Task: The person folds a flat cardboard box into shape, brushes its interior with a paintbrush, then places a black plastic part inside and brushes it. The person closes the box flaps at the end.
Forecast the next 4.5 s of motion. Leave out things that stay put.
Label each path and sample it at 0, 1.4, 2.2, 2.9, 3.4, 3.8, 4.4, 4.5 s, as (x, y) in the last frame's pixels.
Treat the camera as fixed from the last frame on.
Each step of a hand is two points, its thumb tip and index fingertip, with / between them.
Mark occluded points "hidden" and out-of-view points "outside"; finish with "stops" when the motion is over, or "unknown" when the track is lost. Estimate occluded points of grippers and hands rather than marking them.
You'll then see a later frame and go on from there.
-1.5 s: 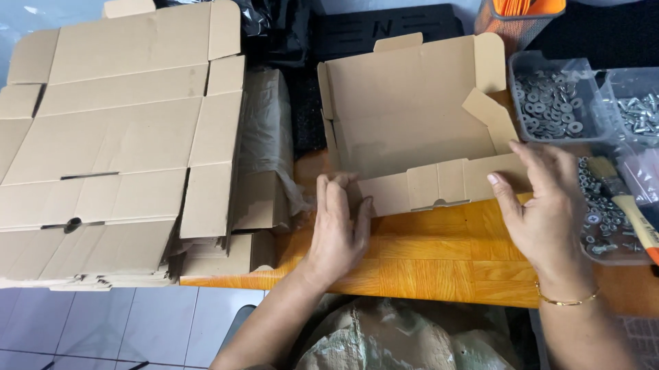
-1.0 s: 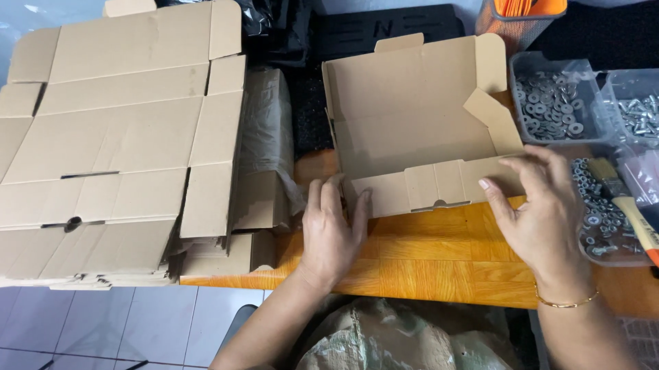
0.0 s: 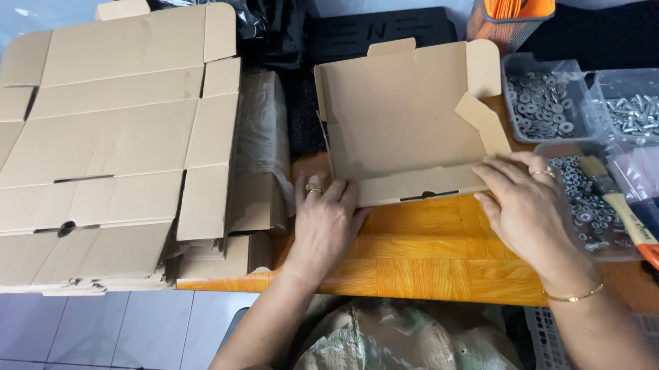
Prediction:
brown cardboard mailer box: (408, 128) (415, 161) (413, 166) (411, 178) stops
left hand: (369, 210)/(352, 188) (349, 188)/(331, 167) (323, 191)/(326, 141) (363, 187)/(343, 152) (383, 195)/(366, 161) (386, 207)/(370, 175) (385, 202)/(370, 173) (387, 201)/(373, 169)
right hand: (478, 192)/(476, 165) (496, 167)/(509, 129) (498, 157)/(492, 139) (470, 152)/(478, 107) (410, 74)/(411, 27) (406, 66)/(400, 28) (403, 74)/(410, 37) (402, 79)/(409, 32)

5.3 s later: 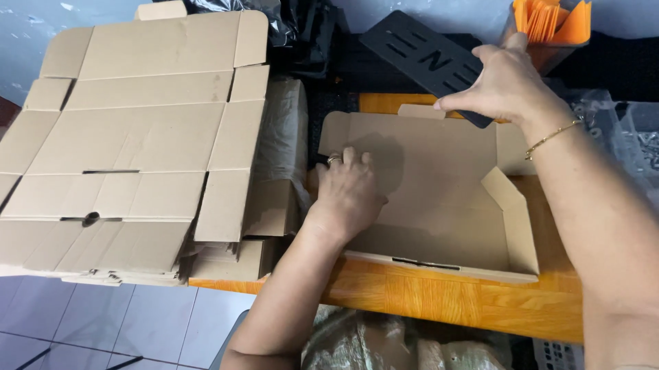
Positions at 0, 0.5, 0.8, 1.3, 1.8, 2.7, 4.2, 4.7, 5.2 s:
brown cardboard mailer box: (430, 193) (439, 199) (440, 194) (433, 188) (430, 178) (446, 159) (427, 153) (428, 156) (427, 160)
black slotted plastic plate with N cutout: (433, 62) (471, 56) (490, 82) (477, 101) (498, 99) (492, 94) (498, 96) (467, 114) (455, 119)
left hand: (387, 202)/(365, 162) (405, 170)/(396, 139) (399, 178)/(383, 118) (410, 171)/(386, 112) (381, 122)/(378, 89) (410, 57)/(432, 66) (443, 261)/(423, 216) (443, 253)/(434, 215) (449, 260)/(438, 215)
right hand: (438, 110)/(475, 56) (463, 121)/(510, 61) (484, 152)/(525, 76) (473, 168)/(518, 94) (486, 172)/(538, 91) (463, 164)/(536, 95) (476, 161)/(543, 95) (463, 178)/(514, 106) (464, 181)/(508, 105)

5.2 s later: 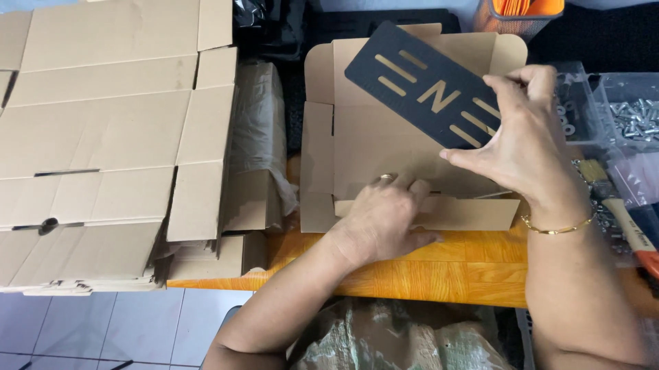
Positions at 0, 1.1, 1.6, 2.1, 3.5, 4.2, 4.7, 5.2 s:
brown cardboard mailer box: (410, 139) (442, 130) stops
black slotted plastic plate with N cutout: (438, 95) (383, 131) (417, 125) (430, 142) (407, 132) (412, 134) (406, 133) (412, 138)
paintbrush with cream and orange handle: (618, 210) (614, 213) (601, 167) (570, 61) (454, 204) (527, 63) (494, 146) (507, 167)
left hand: (436, 240)/(424, 196) (332, 107)/(404, 113) (361, 92)/(446, 108) (381, 105)/(463, 127) (356, 96)/(439, 117) (363, 101)/(410, 115) (366, 101)/(404, 101) (373, 102)/(402, 104)
right hand: (448, 159)/(490, 78) (616, 234)/(635, 229) unknown

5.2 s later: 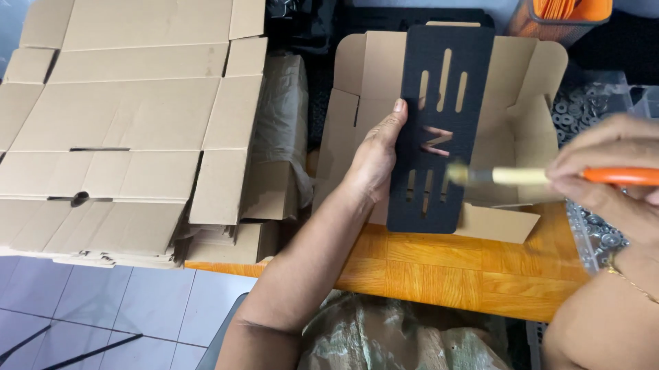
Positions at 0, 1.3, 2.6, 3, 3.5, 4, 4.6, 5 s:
black slotted plastic plate with N cutout: (437, 140) (425, 128) (414, 123) (420, 128) (414, 124) (418, 124) stops
paintbrush with cream and orange handle: (535, 177) (489, 170) (529, 172) (526, 153) (547, 174) (536, 154) (473, 180) (513, 193)
left hand: (400, 101)/(429, 104) (383, 97)/(410, 91) (370, 97)/(396, 95) (377, 100)/(402, 96) (367, 101)/(392, 92) (369, 99)/(392, 92) (374, 97)/(399, 100) (378, 97)/(403, 99)
right hand: (560, 177)/(555, 163) (513, 182)/(506, 170) (573, 154)/(557, 152) (555, 149)/(548, 145) (580, 139)/(563, 145) (577, 138)/(556, 141) (509, 173)/(494, 169) (551, 161)/(530, 166)

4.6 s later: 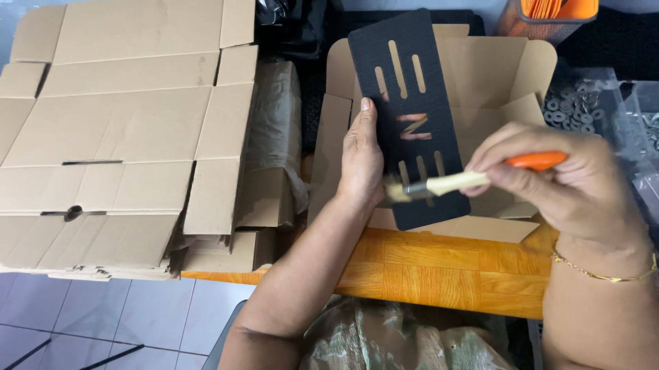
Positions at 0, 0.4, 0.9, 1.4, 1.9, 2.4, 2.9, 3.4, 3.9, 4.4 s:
black slotted plastic plate with N cutout: (413, 126) (413, 127) (430, 143) (434, 151) (430, 152) (431, 149) (443, 157) (446, 160) (406, 126) (397, 122)
paintbrush with cream and orange handle: (463, 181) (503, 192) (548, 155) (573, 88) (555, 139) (559, 118) (556, 97) (535, 101) (440, 208) (525, 189)
left hand: (364, 101)/(389, 102) (367, 101)/(393, 101) (395, 108)/(423, 111) (402, 114)/(429, 118) (401, 113)/(427, 124) (400, 110)/(427, 118) (416, 119)/(440, 136) (420, 121)/(442, 136) (365, 98)/(391, 92) (352, 100)/(371, 105)
right hand: (498, 173)/(483, 169) (540, 160)/(519, 165) (596, 131)/(572, 137) (635, 90)/(608, 86) (609, 105)/(584, 119) (627, 106)/(597, 114) (611, 113)/(589, 101) (580, 115)/(564, 106) (464, 215)/(456, 210) (552, 153)/(537, 162)

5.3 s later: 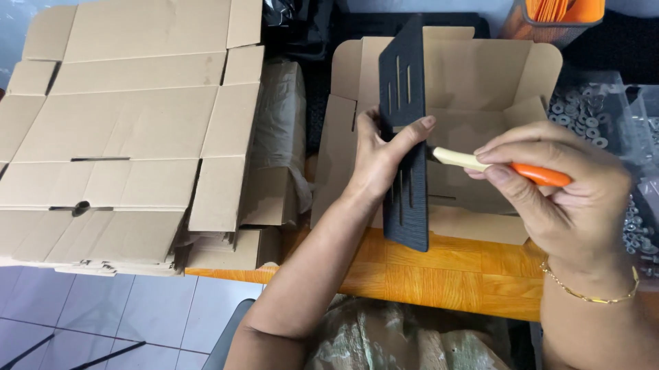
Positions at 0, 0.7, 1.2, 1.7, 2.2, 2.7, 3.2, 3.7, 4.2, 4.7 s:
black slotted plastic plate with N cutout: (406, 136) (407, 125) (419, 133) (410, 125) (409, 123) (394, 122) (434, 113) (417, 107) (410, 116) (433, 130)
paintbrush with cream and orange handle: (474, 162) (450, 197) (515, 105) (569, 96) (509, 121) (553, 146) (508, 159) (490, 162) (521, 184) (511, 96)
left hand: (428, 121)/(392, 108) (382, 102)/(435, 98) (393, 107)/(444, 112) (382, 98)/(436, 99) (387, 95)/(425, 99) (389, 97)/(387, 94) (388, 102)/(392, 92) (352, 91)/(439, 92) (358, 91)/(439, 91) (391, 97)/(460, 109)
right hand: (489, 159)/(486, 154) (481, 210)/(475, 201) (538, 124)/(544, 120) (618, 106)/(599, 99) (529, 155)/(519, 144) (598, 131)/(571, 143) (464, 168)/(458, 154) (452, 170)/(446, 159) (520, 133)/(511, 136) (512, 134)/(520, 103)

